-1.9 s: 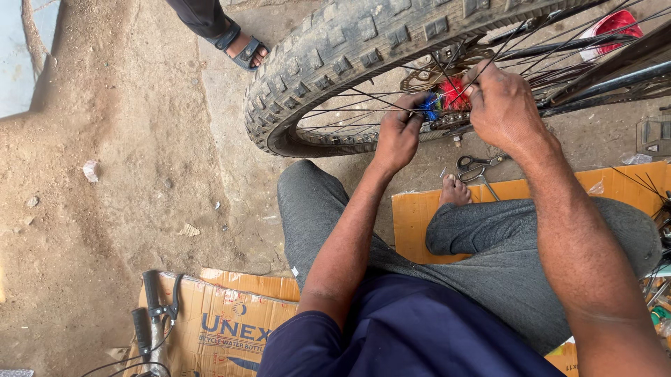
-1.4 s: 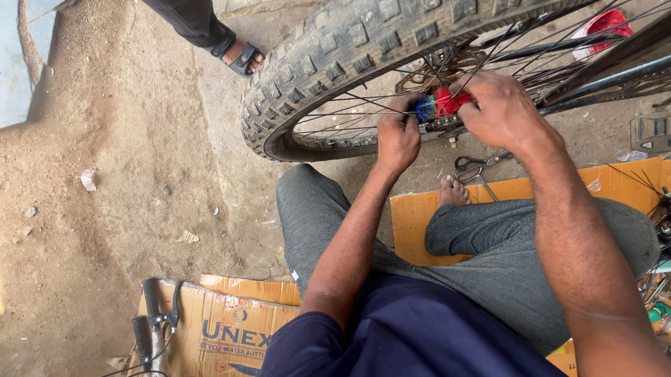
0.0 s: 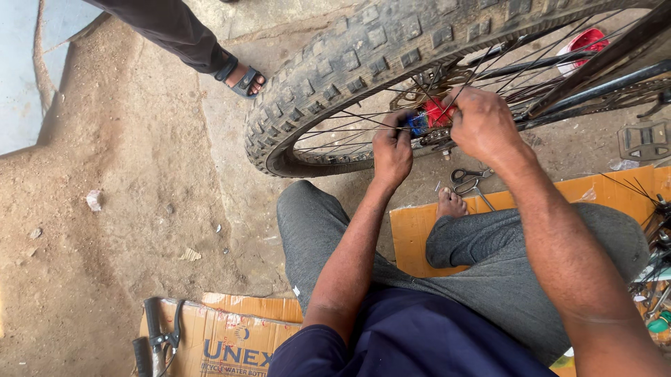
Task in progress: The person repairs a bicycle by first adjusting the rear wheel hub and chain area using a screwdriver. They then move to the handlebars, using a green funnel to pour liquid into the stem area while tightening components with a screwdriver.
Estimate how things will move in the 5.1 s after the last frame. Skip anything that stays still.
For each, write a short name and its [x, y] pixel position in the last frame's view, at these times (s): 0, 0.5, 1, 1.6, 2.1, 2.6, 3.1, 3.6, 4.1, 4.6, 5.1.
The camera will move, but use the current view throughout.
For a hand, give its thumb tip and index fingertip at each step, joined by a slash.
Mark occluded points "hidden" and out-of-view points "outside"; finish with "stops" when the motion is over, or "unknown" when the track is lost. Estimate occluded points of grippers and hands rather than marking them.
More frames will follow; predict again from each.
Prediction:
black fat-tire bicycle: [446, 89] [446, 94] [453, 95] [465, 94] [469, 91] [524, 94] [532, 94] [506, 105] [518, 116] [555, 129] [527, 115]
left hand: [406, 127]/[411, 112] [406, 129]/[409, 112] [406, 129]/[403, 113] [553, 122]/[543, 74] [588, 84]/[579, 89] [581, 82]/[588, 67] [519, 65]/[530, 62] [497, 53]/[479, 53] [486, 63]/[459, 58] [595, 153]/[591, 148] [572, 123]/[564, 104]
right hand: [455, 114]/[451, 105] [465, 113]/[456, 91] [484, 122]/[470, 106] [451, 126]/[459, 124] [450, 113]/[457, 114] [485, 180]/[488, 177] [478, 163]/[478, 162] [505, 173]/[504, 171] [554, 153]/[555, 147] [582, 148]/[588, 143] [584, 140]/[590, 131]

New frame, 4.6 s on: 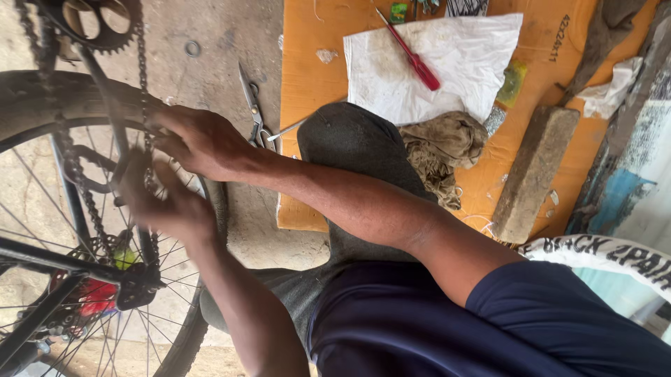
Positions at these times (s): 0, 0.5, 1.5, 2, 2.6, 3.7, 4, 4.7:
black fat-tire bicycle: [105, 230] [98, 237] [89, 251] [95, 248] [91, 252] [109, 248] [105, 248] [114, 241]
red-handled screwdriver: [413, 57] [413, 57] [398, 74] [121, 118] [130, 143] [141, 141] stops
stained white plastic bag: [433, 66] [433, 66] [433, 66] [433, 66] [427, 80] [421, 92] [425, 81] [608, 105]
dirty brown rag: [442, 150] [442, 150] [442, 150] [442, 150] [442, 150] [443, 179] [446, 170] [446, 170]
left hand: [151, 163]/[149, 156] [142, 115]/[117, 117] [167, 122]/[112, 109] [140, 126]/[146, 130] [132, 121]/[146, 140] [141, 122]/[151, 145] [140, 119]/[150, 147] [141, 125]/[147, 137]
right hand: [159, 143]/[154, 131] [152, 133]/[140, 122] [392, 75]/[399, 69] [175, 147]/[152, 127] [383, 118]/[385, 94] [423, 150]/[423, 159] [416, 103]/[413, 109] [661, 66]/[660, 66]

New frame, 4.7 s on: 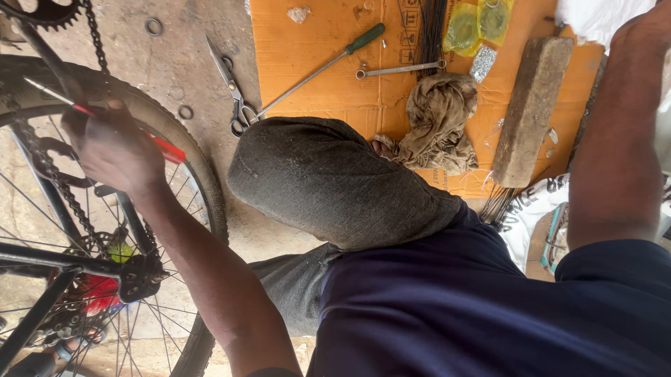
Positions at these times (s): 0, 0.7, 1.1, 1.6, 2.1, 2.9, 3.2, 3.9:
stained white plastic bag: [603, 19] [582, 19] stops
dirty brown rag: [438, 120] [443, 122] [440, 139] stops
silver ring wrench: [401, 69] [401, 69] [401, 69] [374, 113] [370, 124] stops
bundle of black spokes: [432, 37] [432, 37] [432, 37] [432, 37] [432, 37] [438, 39] [455, 51] [446, 46]
left hand: [108, 109]/[118, 122] [113, 109]/[121, 133] [111, 108]/[123, 136] [109, 107]/[122, 132] [110, 106]/[122, 135] [111, 107]/[120, 133] [112, 111]/[126, 138] [113, 114]/[122, 122]
right hand: outside [427, 89]/[456, 74] [413, 93]/[419, 78] [393, 104]/[396, 97] [450, 76]/[455, 64] [433, 57]/[446, 46] [455, 56]/[449, 56] [434, 81]/[436, 75]

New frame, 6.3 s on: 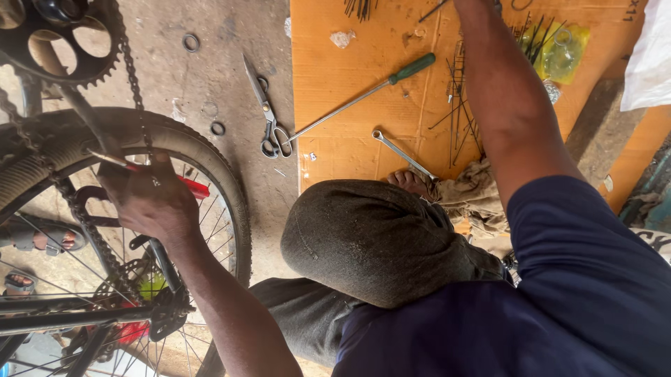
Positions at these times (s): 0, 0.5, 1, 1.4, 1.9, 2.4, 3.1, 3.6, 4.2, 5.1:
black fat-tire bicycle: [126, 267] [129, 271] [127, 265] [120, 265] [112, 279] [104, 289] [54, 309] [56, 305] [42, 291] [90, 297]
red-handled screwdriver: [150, 174] [153, 174] [155, 172] [154, 172] [153, 180] [183, 178] [401, 92] [396, 97] [389, 104] [387, 97]
left hand: [158, 152]/[121, 157] [156, 148]/[134, 161] [157, 150]/[152, 168] [156, 151]/[154, 167] [140, 168]/[169, 169] [129, 179]/[127, 147] [170, 173]/[130, 163] [184, 175]/[166, 166] [182, 179]/[161, 170] [190, 172]/[167, 174]

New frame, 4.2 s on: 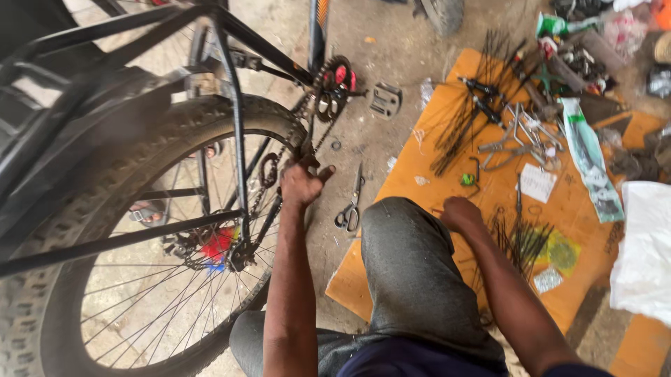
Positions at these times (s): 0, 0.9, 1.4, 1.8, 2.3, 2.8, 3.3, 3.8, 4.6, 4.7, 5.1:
black fat-tire bicycle: [215, 183] [227, 206] [222, 214] [219, 220] [219, 228] [224, 229] [224, 232] [220, 229] [218, 236] stops
red-handled screwdriver: [445, 215] [444, 212] [438, 209] [437, 211] [444, 214] [451, 217] [466, 209] hidden hidden hidden hidden
left hand: [333, 171]/[317, 167] [333, 174]/[319, 171] [333, 173]/[319, 167] [332, 172]/[318, 167] [329, 174]/[318, 166] [329, 173]/[321, 170] [320, 176]/[319, 178] [314, 169]/[311, 164] stops
right hand: [448, 213]/[450, 212] [440, 219]/[447, 214] [433, 215]/[439, 208] [434, 218]/[439, 209] [447, 227]/[449, 220] [449, 225]/[451, 216] [466, 221]/[465, 206] [409, 179]/[412, 176] [413, 191]/[412, 187] [415, 191]/[413, 187] [413, 185]/[413, 182]

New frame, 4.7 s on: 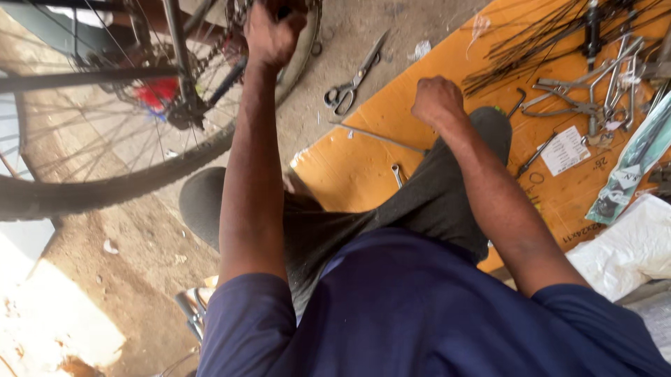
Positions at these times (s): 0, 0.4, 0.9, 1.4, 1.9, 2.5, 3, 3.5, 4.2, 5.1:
black fat-tire bicycle: [163, 71] [159, 68] [169, 51] stops
red-handled screwdriver: hidden hidden hidden hidden hidden [427, 127] [400, 160] [382, 175] [410, 160] [408, 181]
left hand: [300, 20]/[300, 9] [303, 19]/[306, 6] [372, 89]/[367, 67] [372, 104]/[363, 91] [392, 104]/[388, 91] [407, 48]/[400, 25] [407, 46]/[407, 67] [417, 90]/[414, 95] [410, 77]/[394, 59] [416, 125]/[411, 109]
right hand: [423, 103]/[425, 95] [425, 93]/[429, 87] [426, 104]/[430, 91] [409, 98]/[417, 86] [418, 93]/[423, 81] [443, 163]/[437, 116] [384, 169]/[382, 157] [380, 162]/[374, 162] [401, 164]/[397, 155] [367, 217]/[393, 211]

